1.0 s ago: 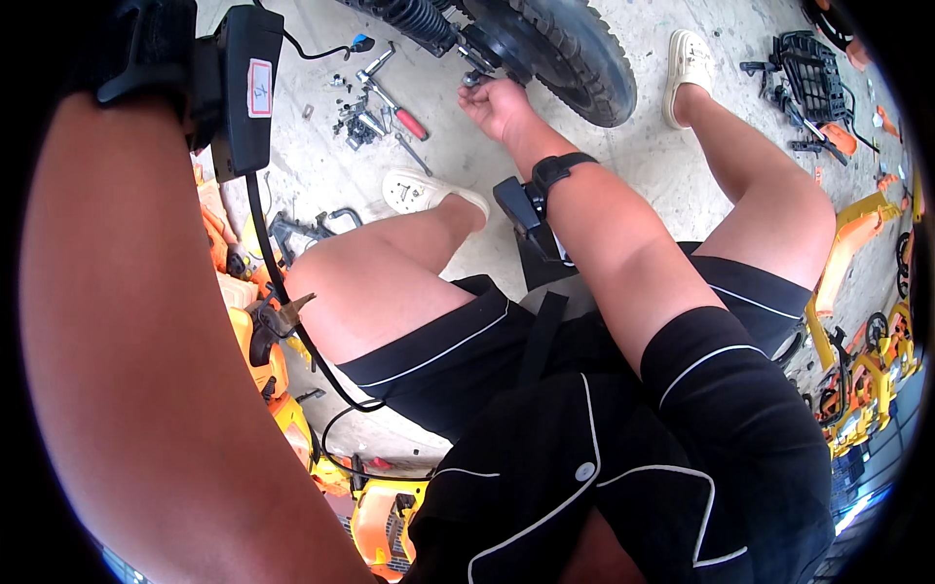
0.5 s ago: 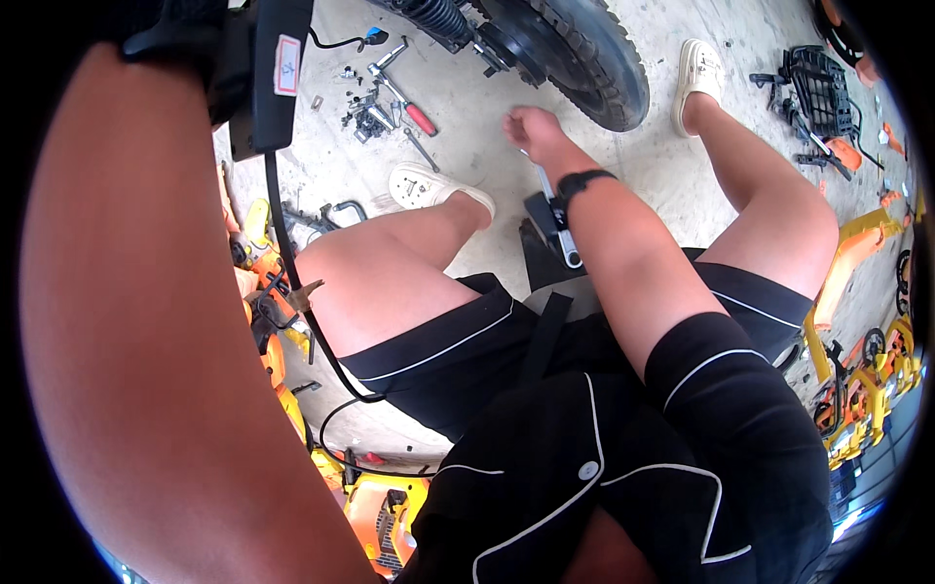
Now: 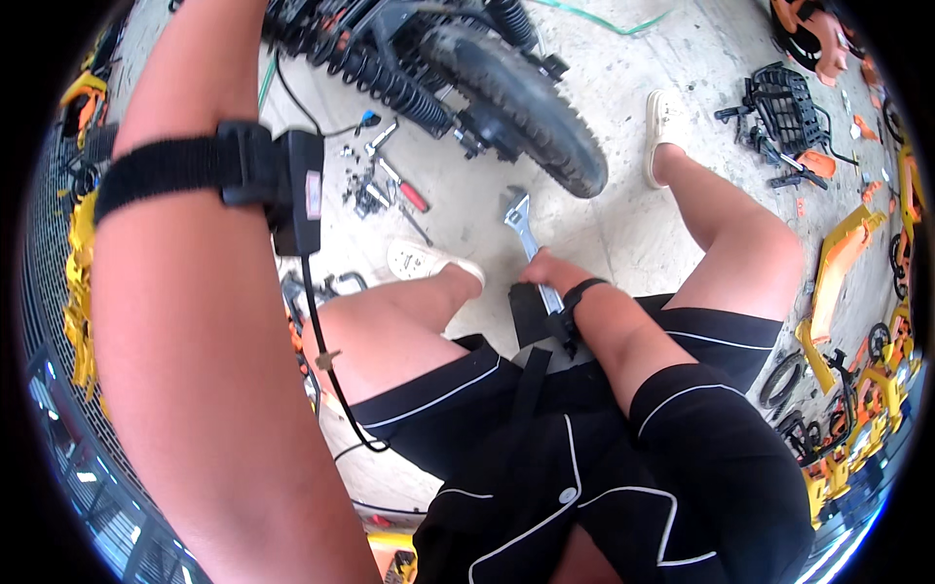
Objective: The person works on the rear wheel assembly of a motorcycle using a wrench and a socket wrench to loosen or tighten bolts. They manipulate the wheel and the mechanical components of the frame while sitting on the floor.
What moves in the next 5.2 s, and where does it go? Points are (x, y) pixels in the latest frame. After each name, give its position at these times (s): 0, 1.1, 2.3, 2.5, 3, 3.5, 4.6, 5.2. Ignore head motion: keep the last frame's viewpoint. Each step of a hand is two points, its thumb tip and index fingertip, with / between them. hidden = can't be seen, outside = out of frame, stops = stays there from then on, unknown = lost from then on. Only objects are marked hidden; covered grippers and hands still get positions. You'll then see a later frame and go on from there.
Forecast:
silver adjustable wrench: (532, 251) (630, 186) (615, 221) (619, 200) (602, 218) (611, 183) (592, 219) (584, 243)
right hand: (518, 277)/(535, 269) (644, 214)/(642, 208) (631, 244)/(630, 241) (626, 228)/(627, 219) (602, 243)/(601, 236) (603, 210)/(603, 199) (587, 242)/(590, 227) (583, 265)/(588, 249)

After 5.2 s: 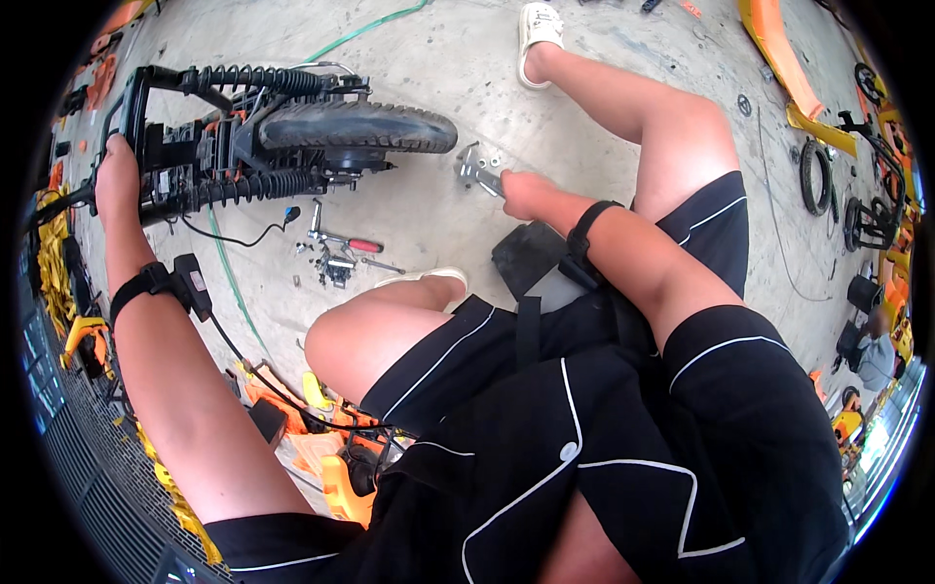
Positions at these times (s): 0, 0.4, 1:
silver adjustable wrench: (489, 181) (502, 173) (497, 134)
right hand: (513, 200)/(511, 185) (522, 195)/(524, 180) (517, 160)/(521, 158)

